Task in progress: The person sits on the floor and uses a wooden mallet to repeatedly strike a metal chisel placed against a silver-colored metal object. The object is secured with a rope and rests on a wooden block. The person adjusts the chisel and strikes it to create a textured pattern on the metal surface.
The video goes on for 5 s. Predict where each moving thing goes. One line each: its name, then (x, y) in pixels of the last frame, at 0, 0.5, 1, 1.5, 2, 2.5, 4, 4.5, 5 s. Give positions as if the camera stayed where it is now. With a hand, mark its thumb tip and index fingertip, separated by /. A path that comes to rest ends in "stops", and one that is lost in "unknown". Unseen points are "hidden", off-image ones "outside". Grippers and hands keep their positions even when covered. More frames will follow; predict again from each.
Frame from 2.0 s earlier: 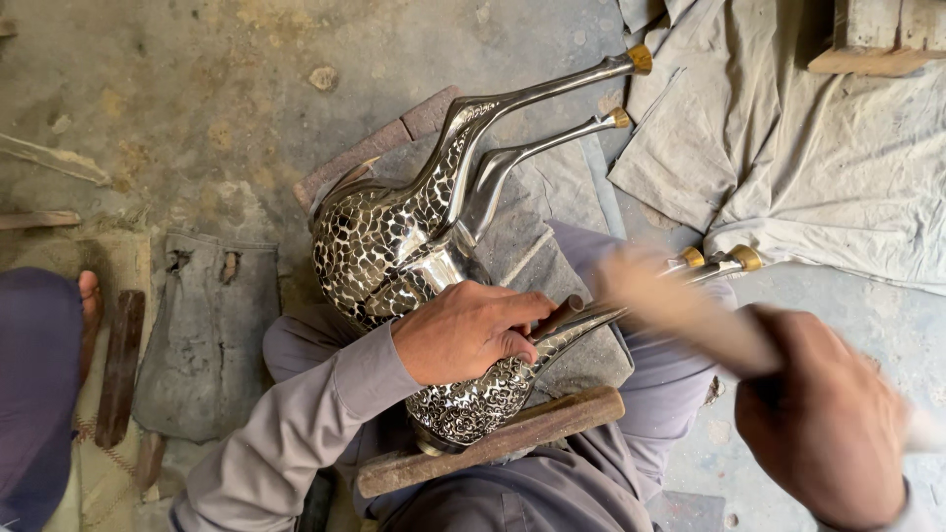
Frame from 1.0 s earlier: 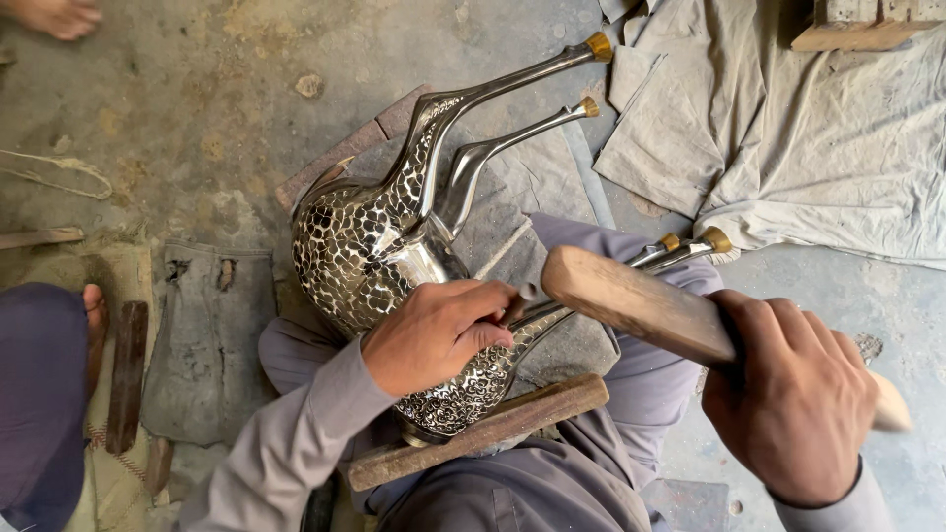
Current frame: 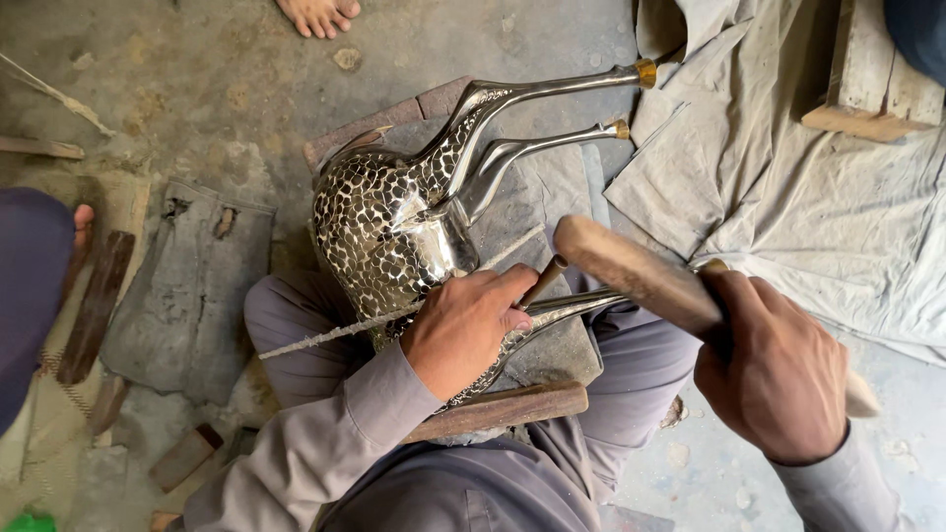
wooden bat-shaped mallet: (709, 313) (702, 278) (749, 379) (758, 402) (740, 397) (675, 403) (672, 396) (719, 357) (700, 341)
small metal chisel: (534, 291) (522, 287) (562, 289) (585, 324) (585, 327) (589, 332) (588, 332) (570, 317) (565, 320)
left hand: (526, 318)/(526, 293) (526, 319)/(513, 288) (564, 315)/(566, 284) (560, 341)/(583, 318) (560, 345)/(587, 321) (556, 334)/(588, 325) (562, 345)/(603, 325) (551, 339)/(571, 305) (549, 337)/(569, 309)
right hand: (716, 337)/(709, 278) (694, 319)/(702, 256) (703, 407)/(752, 362) (676, 418)/(705, 384) (671, 408)/(703, 375) (673, 426)/(693, 382) (671, 424)/(690, 383) (667, 383)/(689, 339) (658, 368)/(685, 327)

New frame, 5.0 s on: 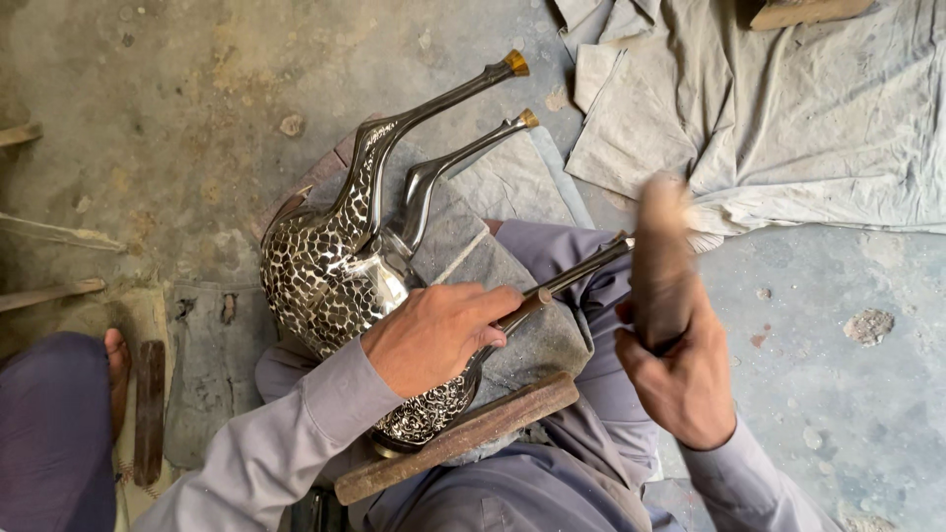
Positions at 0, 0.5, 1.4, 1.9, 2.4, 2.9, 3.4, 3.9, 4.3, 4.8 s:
wooden bat-shaped mallet: (662, 296) (630, 314) (664, 325) (634, 357) (676, 309) (694, 287) (689, 266) (680, 272) (694, 274) (682, 312)
small metal chisel: (516, 315) (519, 315) (536, 313) (470, 291) (469, 292) (483, 294) (486, 294) (485, 296) (493, 298) (497, 294)
left hand: (505, 336)/(517, 303) (508, 340)/(519, 308) (515, 336)/(542, 306) (485, 316)/(472, 285) (485, 321)/(467, 292) (494, 320)/(475, 298) (494, 322)/(481, 298) (492, 325)/(483, 292) (497, 323)/(491, 292) (501, 326)/(498, 288)
right hand: (629, 335)/(643, 286) (643, 344)/(652, 287) (630, 365)/(651, 330) (634, 392)/(646, 332) (677, 345)/(675, 262) (708, 312)/(670, 233) (675, 312)/(683, 226) (696, 324)/(687, 243) (666, 327)/(696, 260) (694, 346)/(673, 266)

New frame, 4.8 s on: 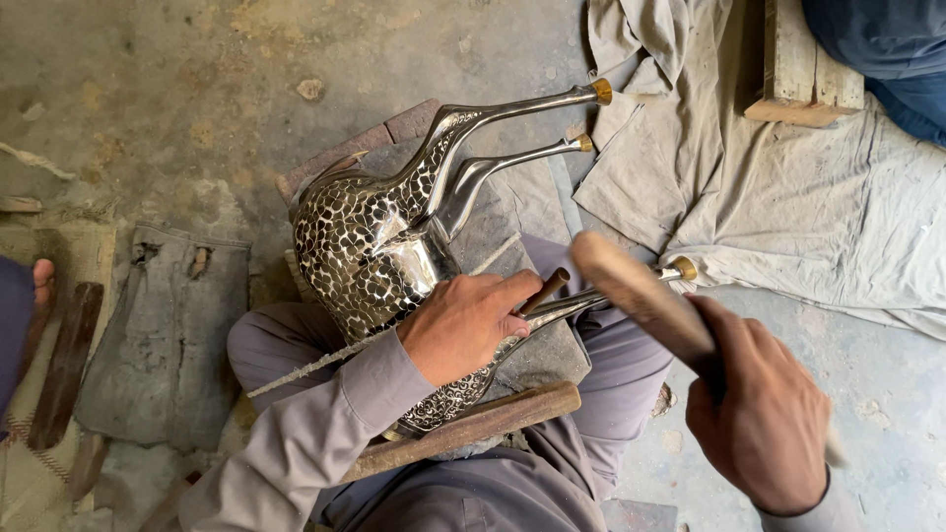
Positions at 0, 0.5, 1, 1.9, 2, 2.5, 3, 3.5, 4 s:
wooden bat-shaped mallet: (701, 343) (737, 319) (737, 337) (650, 223) (721, 244) (722, 238) (679, 246) (662, 254) (678, 256)
small metal chisel: (535, 299) (541, 294) (482, 302) (479, 299) (481, 301) (490, 297) stops
left hand: (533, 329)/(536, 293) (535, 325)/(541, 288) (495, 324)/(494, 271) (501, 313)/(486, 306) (502, 314)/(487, 307) (507, 312)/(492, 305) (509, 312)/(497, 290) (513, 314)/(502, 295) (512, 317)/(501, 284)
right hand: (704, 375)/(702, 302) (702, 363)/(736, 298) (742, 372)/(739, 300) (666, 248)/(655, 189) (668, 238)/(648, 211) (697, 238)/(660, 213) (692, 264)/(665, 203) (683, 273)/(672, 236) (678, 267)/(668, 229)

